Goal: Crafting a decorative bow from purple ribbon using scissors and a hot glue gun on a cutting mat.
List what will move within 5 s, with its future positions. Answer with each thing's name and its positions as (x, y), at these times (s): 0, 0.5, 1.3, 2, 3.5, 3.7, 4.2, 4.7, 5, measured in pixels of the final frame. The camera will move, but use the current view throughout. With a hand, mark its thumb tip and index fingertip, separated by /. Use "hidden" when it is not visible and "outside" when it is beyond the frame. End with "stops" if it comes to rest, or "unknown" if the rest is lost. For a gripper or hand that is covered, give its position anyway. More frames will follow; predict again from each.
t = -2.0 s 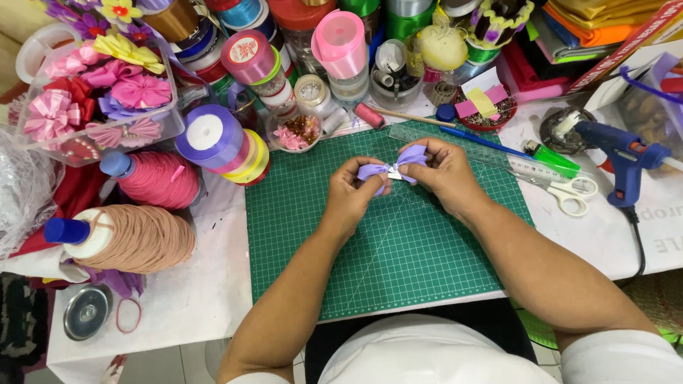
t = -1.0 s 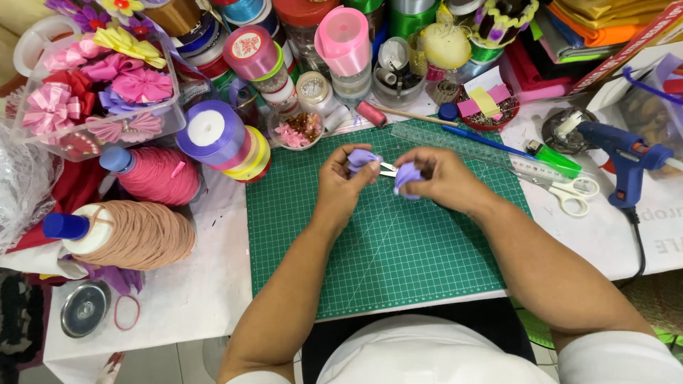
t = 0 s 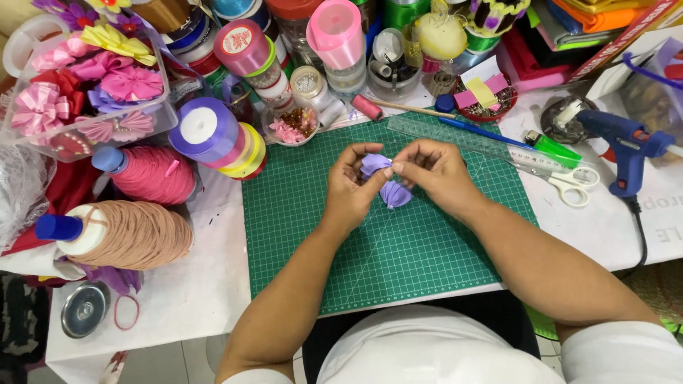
purple ribbon bow half: (375, 163) (377, 167) (370, 160) (380, 173) (387, 174) stops
blue hot glue gun: (624, 139) (624, 139) (625, 137) (513, 193) (485, 198) stops
left hand: (390, 171)/(377, 145) (391, 169)/(381, 155) (383, 164)/(375, 149) (396, 173)/(392, 166) (401, 172)/(390, 170) (404, 174)/(390, 165) stops
right hand: (393, 167)/(393, 165) (399, 162)/(395, 160) (605, 159)/(620, 155) (503, 210)/(498, 194) (473, 211)/(469, 226) (474, 210)/(470, 229) stops

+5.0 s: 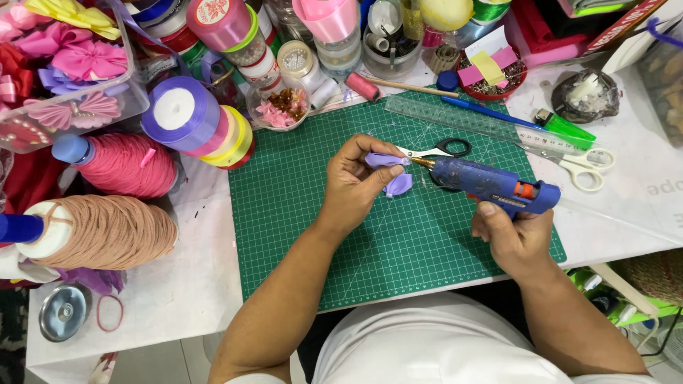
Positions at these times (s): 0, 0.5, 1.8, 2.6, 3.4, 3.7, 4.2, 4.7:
purple ribbon bow half: (384, 160) (382, 159) (348, 141) (343, 137) (350, 135) (360, 141) (316, 129) (338, 134)
blue hot glue gun: (495, 186) (494, 185) (672, 112) (637, 123) (653, 118) stops
left hand: (403, 166)/(389, 153) (401, 164)/(386, 151) (366, 141)/(359, 133) (357, 138)/(341, 128) (361, 140)/(348, 125) (368, 144)/(359, 130) (321, 123)/(309, 113) (355, 132)/(337, 119)
right hand: (481, 201)/(476, 224) (482, 201)/(477, 228) (649, 123)/(650, 125) (612, 155)/(637, 149) (645, 169)/(667, 179) (502, 151)/(525, 103) (406, 168)/(398, 152) (396, 189)/(391, 172)

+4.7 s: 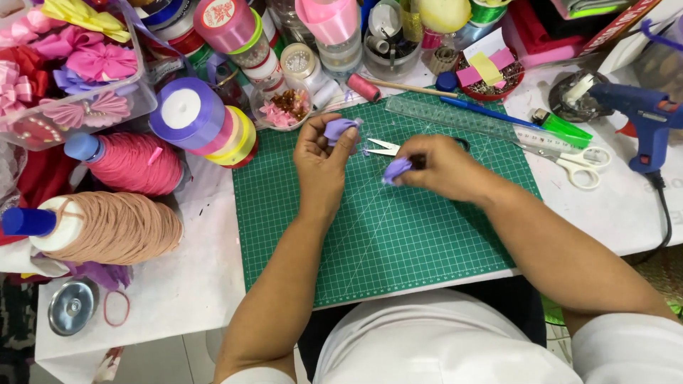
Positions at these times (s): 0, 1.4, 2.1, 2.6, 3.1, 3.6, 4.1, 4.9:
purple ribbon bow half: (339, 129) (369, 146) stops
purple ribbon bow half: (397, 170) (420, 134) (419, 135) stops
left hand: (355, 128)/(338, 115) (386, 149)/(372, 133) (389, 151)/(376, 134) (389, 151)/(377, 135) (388, 151)/(378, 135) (388, 151)/(378, 136) (389, 151)/(377, 134) (390, 154)/(364, 126)
right hand: (396, 184)/(391, 167) (405, 140)/(407, 137) (405, 142)/(408, 140) (403, 144)/(405, 140) stops

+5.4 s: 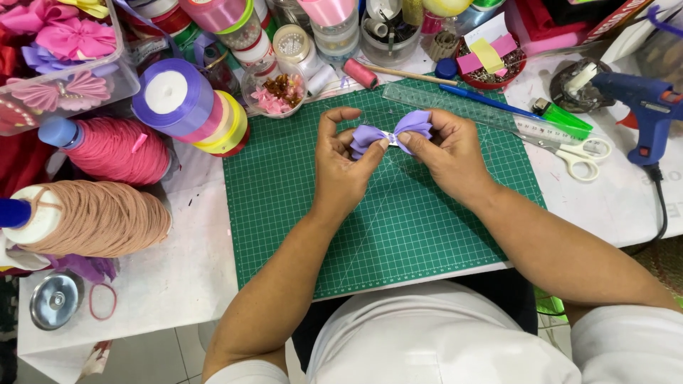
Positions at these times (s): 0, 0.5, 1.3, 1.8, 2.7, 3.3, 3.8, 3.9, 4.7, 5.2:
left hand: (387, 143)/(360, 114) (388, 144)/(361, 111) (386, 145)/(357, 111) (386, 145)/(357, 112) (384, 143)/(355, 110) (386, 144)/(353, 103) (387, 143)/(356, 108) (387, 144)/(355, 109) (385, 141)/(352, 102) (387, 143)/(350, 104)

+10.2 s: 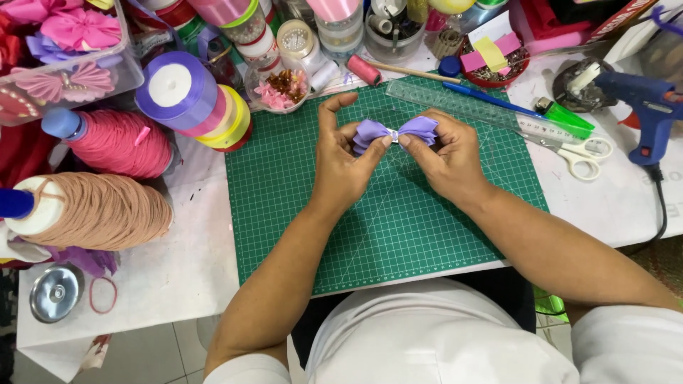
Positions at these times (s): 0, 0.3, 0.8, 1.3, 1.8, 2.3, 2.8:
purple ribbon bow half: (370, 132) (369, 128) (374, 139) (367, 123) (344, 120) (335, 114) (339, 116)
purple ribbon bow half: (417, 129) (419, 126) (424, 131) (405, 113) (377, 111) (367, 106) (370, 107)
left hand: (388, 141)/(354, 99) (390, 141)/(363, 97) (382, 137)/(386, 131) (370, 127)/(356, 104) (340, 121)/(332, 104) (326, 116)/(319, 99) (304, 97)/(297, 82)
right hand: (399, 134)/(403, 139) (403, 128)/(404, 128) (411, 123)/(408, 117) (413, 115)/(420, 97) (388, 130)/(392, 97) (387, 132)/(387, 89) (435, 96)/(437, 66)

